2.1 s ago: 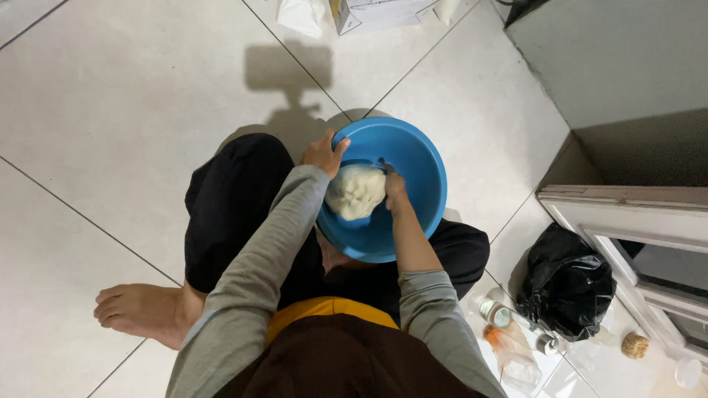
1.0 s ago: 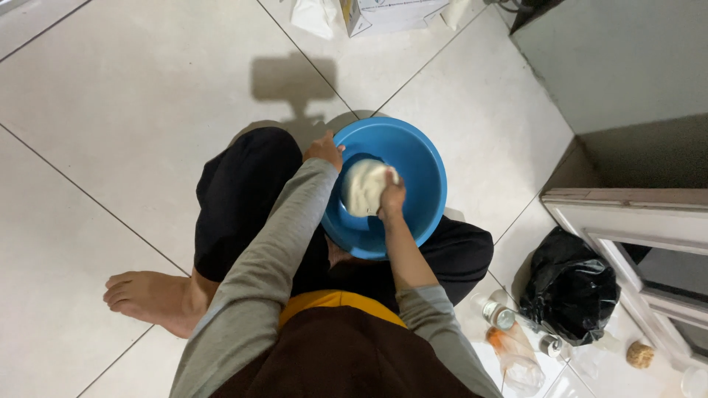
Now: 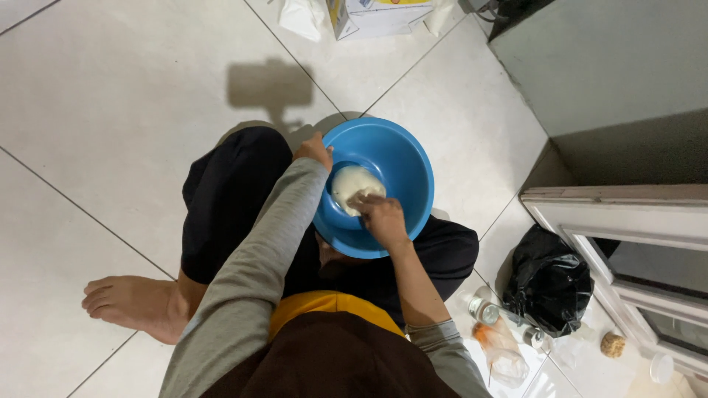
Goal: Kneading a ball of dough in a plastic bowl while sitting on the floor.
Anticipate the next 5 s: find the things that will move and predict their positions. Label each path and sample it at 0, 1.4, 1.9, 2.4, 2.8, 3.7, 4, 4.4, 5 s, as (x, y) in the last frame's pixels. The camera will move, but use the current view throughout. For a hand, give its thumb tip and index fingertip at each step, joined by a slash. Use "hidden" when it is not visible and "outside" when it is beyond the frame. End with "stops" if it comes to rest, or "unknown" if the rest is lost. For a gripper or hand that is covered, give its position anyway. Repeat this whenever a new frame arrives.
white ball of dough: (357, 189) (356, 192) (356, 192) (358, 188) (375, 210) (356, 180) (355, 183) (356, 185) (346, 204)
right hand: (363, 210)/(352, 209) (362, 205)/(387, 180) (327, 189)/(337, 174) (342, 161)/(348, 166) (397, 180)/(391, 186) (343, 169)/(351, 176) (346, 200)/(350, 187) (388, 163)/(387, 158) (341, 220)/(340, 216)

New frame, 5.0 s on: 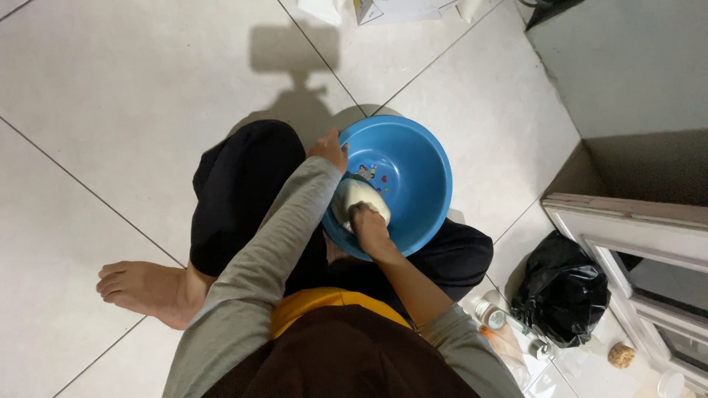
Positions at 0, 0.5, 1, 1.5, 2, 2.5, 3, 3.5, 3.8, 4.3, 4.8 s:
white ball of dough: (361, 205) (360, 186) (358, 198) (361, 205) (370, 200) (369, 188) (365, 190) (385, 211) (374, 199) (373, 187) (362, 188)
right hand: (355, 221)/(353, 216) (350, 186)/(353, 178) (376, 179)/(372, 174) (350, 221)/(355, 210) (382, 212)/(384, 212) (369, 196)/(374, 191) (340, 167)/(344, 162) (386, 241)/(396, 238) (369, 219)/(374, 218) (364, 199)/(364, 196) (390, 145)/(379, 160)

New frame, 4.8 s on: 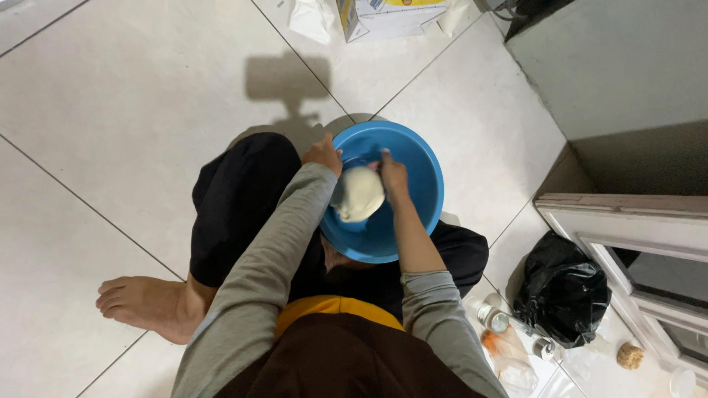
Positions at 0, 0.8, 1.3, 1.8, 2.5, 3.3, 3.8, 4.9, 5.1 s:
white ball of dough: (358, 193) (355, 196) (387, 176) (369, 189) (372, 190) (378, 190) (362, 199) (361, 200) (361, 210)
right hand: (384, 150)/(374, 165) (359, 174)/(363, 167) (382, 175)/(394, 161) (390, 148)/(392, 154) (377, 166)/(390, 150) (392, 182)/(391, 178) (360, 184)/(365, 204) (340, 184)/(343, 172) (340, 191)/(350, 191)

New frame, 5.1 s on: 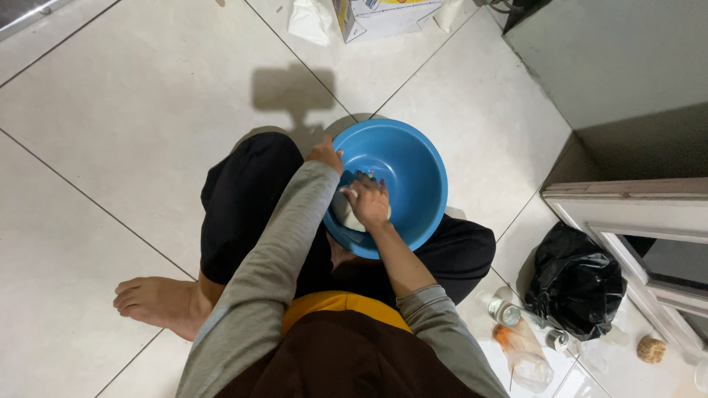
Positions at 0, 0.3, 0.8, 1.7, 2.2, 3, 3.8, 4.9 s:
white ball of dough: (360, 208) (374, 206) (367, 187) (361, 209) (361, 198) (360, 184) (358, 204) (391, 167)
right hand: (338, 190)/(348, 189) (403, 176)/(387, 188) (347, 222)/(339, 211) (344, 216)/(350, 196) (367, 169)/(371, 171) (375, 180)/(376, 186) (346, 219)/(350, 192) (377, 186)/(380, 172)

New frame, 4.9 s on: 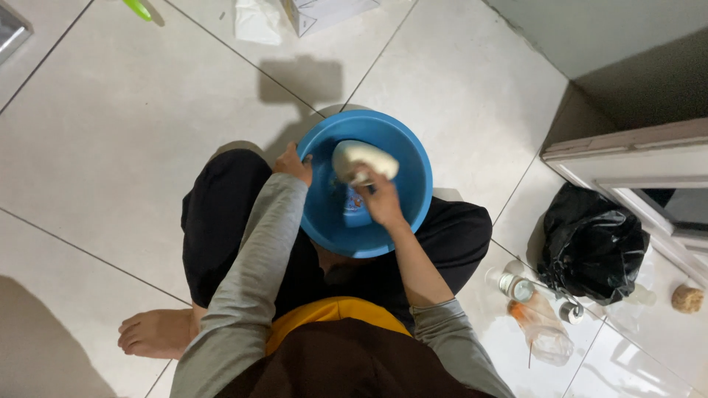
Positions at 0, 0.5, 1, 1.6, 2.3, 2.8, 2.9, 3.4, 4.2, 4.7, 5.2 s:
white ball of dough: (364, 163) (359, 183) (358, 215) (364, 188) (351, 206) (346, 198) (348, 194) (363, 190) (355, 185) (341, 200) (343, 192)
right hand: (353, 185)/(355, 170) (370, 150)/(372, 147) (348, 232)/(345, 207) (364, 206)/(387, 196) (323, 224)/(333, 208) (325, 193)/(338, 178) (331, 183)/(342, 174) (384, 164)/(382, 169) (365, 178)/(367, 185) (322, 203)/(323, 186) (327, 186)/(339, 164)

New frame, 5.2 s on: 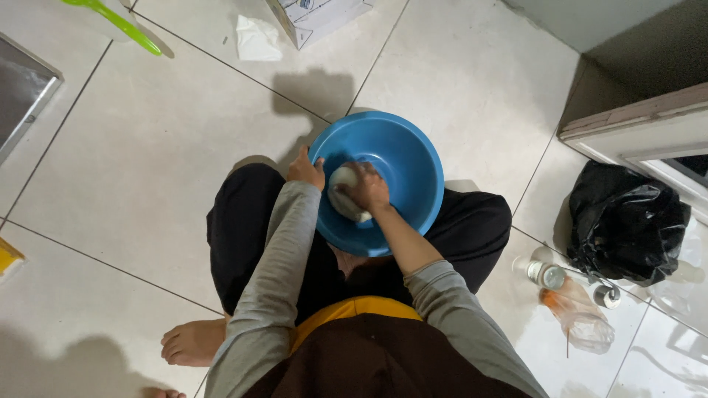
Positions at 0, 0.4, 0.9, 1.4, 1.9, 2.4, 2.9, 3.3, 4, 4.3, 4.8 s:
white ball of dough: (354, 191) (387, 170) (362, 184) (357, 192) (362, 202) (361, 185) (360, 206) (362, 219) (369, 175) (373, 181) (367, 186)
right hand: (338, 187)/(347, 164) (391, 156)/(406, 144) (367, 182)/(370, 184) (334, 188)/(338, 175) (339, 209)/(350, 191) (338, 161)/(350, 153) (353, 225)/(348, 192) (362, 227)/(367, 207) (378, 192)/(392, 181) (393, 209)/(395, 192) (350, 173)/(353, 171)

